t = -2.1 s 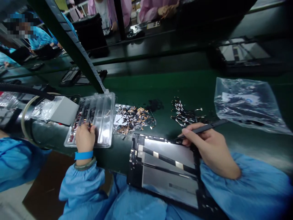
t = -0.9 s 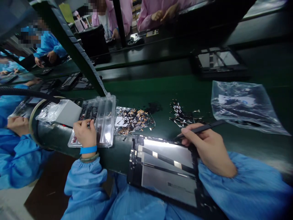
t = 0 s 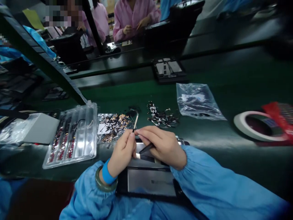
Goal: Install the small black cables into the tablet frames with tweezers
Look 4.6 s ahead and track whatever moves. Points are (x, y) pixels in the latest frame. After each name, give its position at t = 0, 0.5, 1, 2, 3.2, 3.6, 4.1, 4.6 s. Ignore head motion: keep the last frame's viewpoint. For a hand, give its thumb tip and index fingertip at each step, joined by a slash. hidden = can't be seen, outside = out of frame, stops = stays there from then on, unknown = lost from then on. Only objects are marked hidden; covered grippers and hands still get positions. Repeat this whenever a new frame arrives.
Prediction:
black tweezers: (146, 149) (145, 143) (158, 138) (151, 149) (153, 156) (151, 155) (163, 160) (166, 161)
small black cable: (136, 119) (139, 133) (137, 132) (134, 130) (149, 142) (150, 141) (154, 144) (154, 144)
left hand: (137, 133)/(139, 139) (139, 136)/(142, 138) (141, 137)/(143, 136) (132, 136)/(134, 139) (96, 152)/(97, 139) (146, 152)/(149, 147) (141, 149)/(151, 145) (143, 149)/(152, 145)
right hand: (142, 137)/(135, 133) (146, 134)/(142, 136) (147, 133)/(142, 127) (141, 141)/(135, 134) (159, 147)/(152, 144) (156, 147)/(152, 144) (166, 152)/(160, 148) (166, 150)/(160, 146)

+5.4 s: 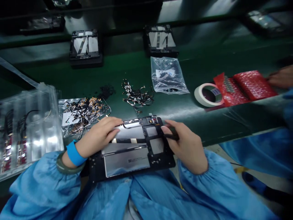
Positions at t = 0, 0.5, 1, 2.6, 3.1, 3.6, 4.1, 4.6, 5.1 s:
black tweezers: (170, 136) (183, 137) (177, 147) hidden hidden hidden (195, 100) (193, 93) (190, 89)
open tablet frame with screen: (130, 149) (88, 116) hidden (86, 34) (76, 39) stops
open tablet frame with screen: (161, 40) (161, 40) (161, 40) (161, 40) (141, 74) (125, 101) (112, 123) (134, 150) (133, 149)
black foam pad: hidden (134, 152) (138, 151) (93, 52) (82, 51) hidden hidden hidden hidden
left hand: (120, 130)/(124, 125) (82, 98)/(83, 108) unknown
right hand: (162, 130)/(159, 124) (168, 136)/(161, 133) (164, 153)/(150, 131) (116, 32)/(116, 41) unknown

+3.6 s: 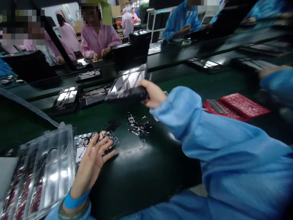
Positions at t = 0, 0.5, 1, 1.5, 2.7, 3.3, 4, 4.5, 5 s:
black tweezers: hidden (192, 129) (190, 121) (186, 117) (142, 146) (148, 143) (156, 144) (153, 145) (131, 165)
open tablet frame with screen: (134, 132) (124, 157) (148, 186) (146, 185) (145, 189) stops
left hand: (96, 144)/(99, 134) (94, 158)/(93, 146) (111, 162)/(110, 151) (123, 169)/(124, 157) (139, 164)/(133, 163) (127, 158)/(115, 148) (81, 165)/(74, 161) (49, 167)/(48, 164) (89, 162)/(94, 160)

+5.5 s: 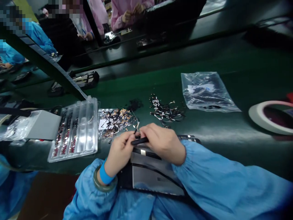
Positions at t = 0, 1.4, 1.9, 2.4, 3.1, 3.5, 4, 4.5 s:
black tweezers: (140, 141) (193, 110) (164, 151) (159, 152) (169, 158) stops
small black cable: (137, 124) (167, 130) (159, 137) (155, 138) (160, 141) stops
left hand: (135, 135)/(139, 137) (88, 139)/(89, 142) unknown
right hand: (144, 133)/(142, 135) (168, 113)/(166, 119) (170, 143)/(161, 138) (163, 145)/(159, 143) (176, 149)/(167, 145) (176, 149)/(168, 144) (176, 149)/(168, 143) (173, 148)/(167, 143)

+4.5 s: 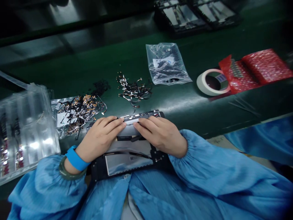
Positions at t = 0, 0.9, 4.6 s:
black tweezers: (139, 138) (144, 131) hidden
open tablet frame with screen: (130, 147) (130, 148) (17, 43)
left hand: (116, 132)/(125, 125) (120, 130)/(132, 124) (27, 143)/(17, 142)
right hand: (140, 129)/(136, 125) (143, 123)/(144, 122) (98, 36)/(100, 47)

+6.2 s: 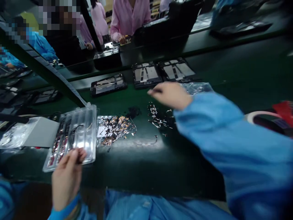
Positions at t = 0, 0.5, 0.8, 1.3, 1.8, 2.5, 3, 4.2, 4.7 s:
black tweezers: (157, 91) (170, 104) (179, 115) (203, 139) (256, 125) (236, 117) (232, 116) (238, 118) (238, 117)
open tablet frame with screen: (176, 70) (171, 69) (178, 61) (162, 126) (155, 177) (151, 173) (149, 173) stops
small black cable: (79, 156) (76, 164) (75, 169) hidden hidden hidden (112, 129) hidden hidden
right hand: (149, 96)/(153, 97) (178, 59)/(177, 59) (211, 22)/(190, 42) (183, 136)/(183, 142) (228, 121)/(227, 119) (212, 114)/(215, 114) (209, 114)/(210, 113) (215, 115)/(218, 115) (215, 114)/(219, 115)

